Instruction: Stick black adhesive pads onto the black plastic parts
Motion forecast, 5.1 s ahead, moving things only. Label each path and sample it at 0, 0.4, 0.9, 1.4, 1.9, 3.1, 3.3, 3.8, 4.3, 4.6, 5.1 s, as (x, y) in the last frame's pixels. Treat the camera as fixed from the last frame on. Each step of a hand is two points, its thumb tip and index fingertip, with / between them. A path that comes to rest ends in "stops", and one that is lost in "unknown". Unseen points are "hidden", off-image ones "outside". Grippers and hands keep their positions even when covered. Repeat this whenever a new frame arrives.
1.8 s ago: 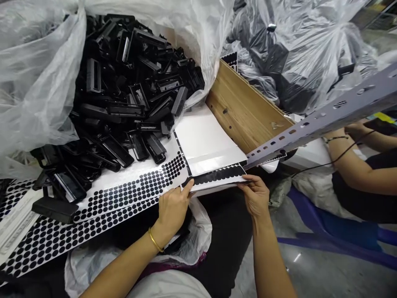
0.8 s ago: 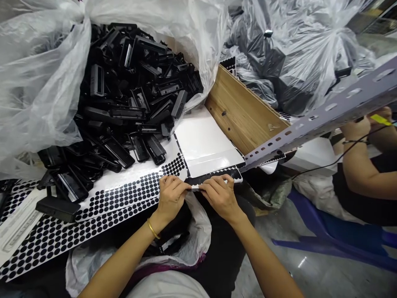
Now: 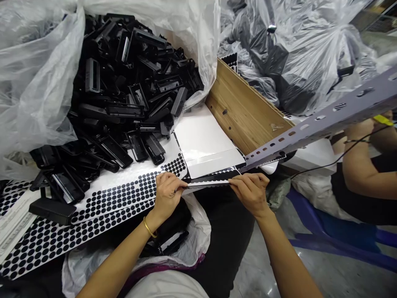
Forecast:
left hand: (180, 182)/(187, 187) (184, 186)/(189, 191) (187, 188)/(189, 192) (190, 191)/(189, 189) (187, 190)/(188, 193) (119, 130)/(117, 115) (120, 134)/(122, 126) (173, 164)/(169, 149) (154, 166)/(153, 152) (163, 160)/(153, 148) (154, 154)/(148, 143)
right hand: (229, 179)/(228, 183) (240, 178)/(240, 181) (241, 178)/(246, 174) (237, 186)/(240, 175) (233, 182)/(235, 180) (234, 187)/(235, 183) (190, 189)/(187, 190) (185, 178)/(182, 178) (162, 204)/(158, 194) (179, 183)/(176, 180) (176, 178)/(174, 183)

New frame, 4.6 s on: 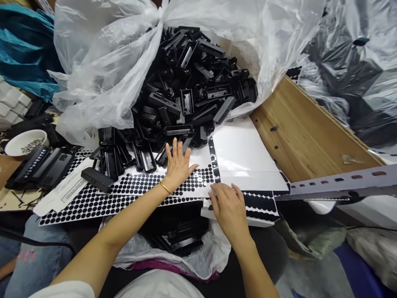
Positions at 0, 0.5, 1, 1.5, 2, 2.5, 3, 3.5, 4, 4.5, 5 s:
folded sheet of black adhesive pads: (249, 207) (245, 207) (245, 206) (245, 206) (245, 206) (240, 203) (242, 206) stops
black plastic part: (187, 145) (188, 142) (185, 161) (193, 196) (192, 198) (187, 192) (194, 193) (195, 197) (194, 196) (192, 194) hidden
left hand: (196, 164)/(189, 151) (189, 157)/(186, 145) (187, 164)/(181, 171) (190, 193)/(195, 192) (189, 196)/(193, 194) (186, 189)/(187, 190) (193, 193)/(194, 191) (191, 198)/(195, 194) (191, 199)/(196, 192) (192, 206)/(192, 187) (179, 215)/(187, 201)
right hand: (211, 191)/(207, 187) (206, 186)/(202, 189) (205, 184)/(202, 189) (198, 194)/(199, 199) (197, 196)/(197, 201) (227, 204)/(224, 207) (203, 213)/(200, 219) (195, 202)/(198, 209) (194, 201)/(196, 207) (193, 199)/(194, 206) (217, 192)/(215, 194)

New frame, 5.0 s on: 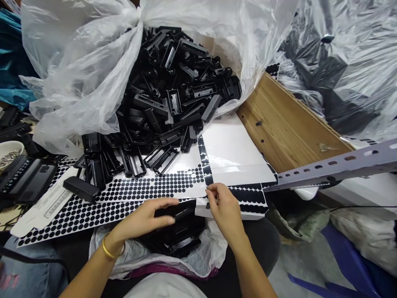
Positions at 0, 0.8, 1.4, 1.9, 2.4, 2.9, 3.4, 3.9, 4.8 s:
black plastic part: (166, 162) (182, 192) (182, 197) (185, 202) (183, 213) (182, 217) (181, 217) (178, 219) (178, 215)
left hand: (173, 217)/(181, 201) (182, 187)/(184, 188) (183, 191)/(184, 191) (185, 191)/(186, 198) (186, 198)/(189, 194) (186, 201)/(189, 196) (186, 202)/(188, 196) (190, 206)/(186, 200) (186, 216)/(181, 210)
right hand: (209, 189)/(208, 191) (192, 188)/(192, 194) (189, 194)/(188, 200) (213, 204)/(210, 205) (199, 199)/(200, 205) (197, 199)/(199, 205) (196, 198)/(198, 205) (191, 199)/(192, 205) (202, 189)/(201, 192)

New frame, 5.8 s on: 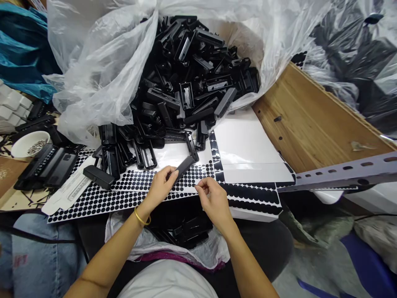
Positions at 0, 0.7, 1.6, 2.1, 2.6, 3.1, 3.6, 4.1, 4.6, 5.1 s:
black plastic part: (183, 168) (189, 188) (197, 190) (196, 190) (196, 190) (194, 188) (191, 204) hidden hidden hidden
black plastic part: (192, 147) (192, 147) (192, 147) (192, 147) (192, 147) (192, 147) (192, 147) (188, 150) (194, 189) (193, 191)
left hand: (179, 170)/(177, 177) (187, 185)/(187, 192) (195, 189)/(195, 191) (192, 191)/(195, 189) (193, 193)/(196, 189) (196, 200)/(197, 187) (188, 209)/(192, 205) (191, 154)/(189, 157) (191, 184)/(189, 191) (191, 185)/(187, 192)
right hand: (198, 184)/(198, 189) (194, 188)/(195, 194) (219, 198)/(214, 203) (200, 195)/(201, 202) (196, 195)/(197, 201) (196, 192)/(196, 197) (219, 183)/(217, 175) (214, 177)/(211, 180) (198, 186)/(198, 190) (198, 189)/(197, 192)

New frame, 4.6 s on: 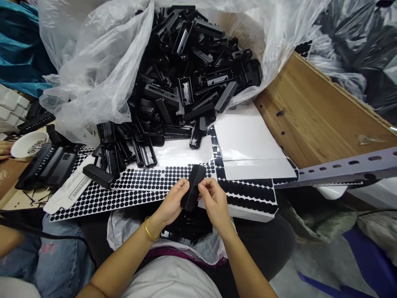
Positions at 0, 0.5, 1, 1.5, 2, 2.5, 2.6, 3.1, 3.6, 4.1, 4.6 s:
black plastic part: (194, 187) (192, 188) (194, 183) (196, 185) (196, 185) (194, 183) (194, 183) (187, 203) hidden hidden hidden
black plastic part: (195, 136) (195, 136) (195, 136) (195, 136) (195, 136) (195, 136) (195, 136) (195, 136) (198, 133) (193, 186) (194, 189)
left hand: (192, 182)/(189, 189) (191, 182)/(188, 190) (195, 183)/(194, 183) (195, 186)/(197, 179) (195, 187)/(197, 179) (198, 195)/(195, 174) (196, 194)/(192, 172) (183, 219)/(194, 192) (199, 146)/(196, 140) (194, 175)/(197, 176) (196, 180)/(197, 181)
right hand: (199, 183)/(198, 188) (199, 186)/(198, 189) (226, 195)/(221, 199) (202, 191)/(203, 197) (200, 189)/(201, 195) (197, 188)/(198, 193) (197, 188)/(198, 192) (217, 186)/(216, 188) (214, 175)/(209, 177) (204, 183)/(204, 188) (198, 186)/(199, 191)

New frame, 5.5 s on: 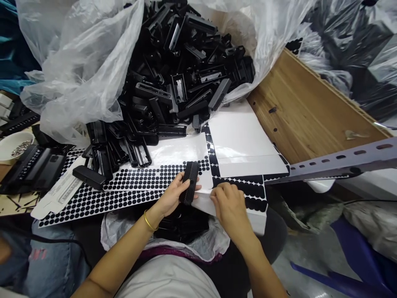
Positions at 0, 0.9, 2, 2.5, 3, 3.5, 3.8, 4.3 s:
folded sheet of black adhesive pads: (243, 198) (236, 198) (236, 198) (236, 198) (236, 198) (236, 198) (236, 198) (232, 194)
black plastic part: (189, 183) (191, 185) (184, 196) hidden hidden hidden hidden hidden
black plastic part: (142, 151) (142, 151) (142, 151) (150, 151) (186, 185) (187, 185) (187, 188) (189, 187)
left hand: (192, 179)/(193, 174) (190, 186)/(189, 172) (181, 206)/(189, 182) (155, 156)/(152, 158) (188, 182)/(190, 183) (189, 183)/(190, 186) (189, 184)/(185, 189) (190, 184)/(192, 186)
right hand: (213, 193)/(210, 199) (194, 189)/(196, 196) (203, 186)/(201, 180) (203, 174)/(199, 175) (193, 180)/(193, 185) (192, 182)/(191, 187) (191, 184)/(191, 188) (233, 189)/(232, 189)

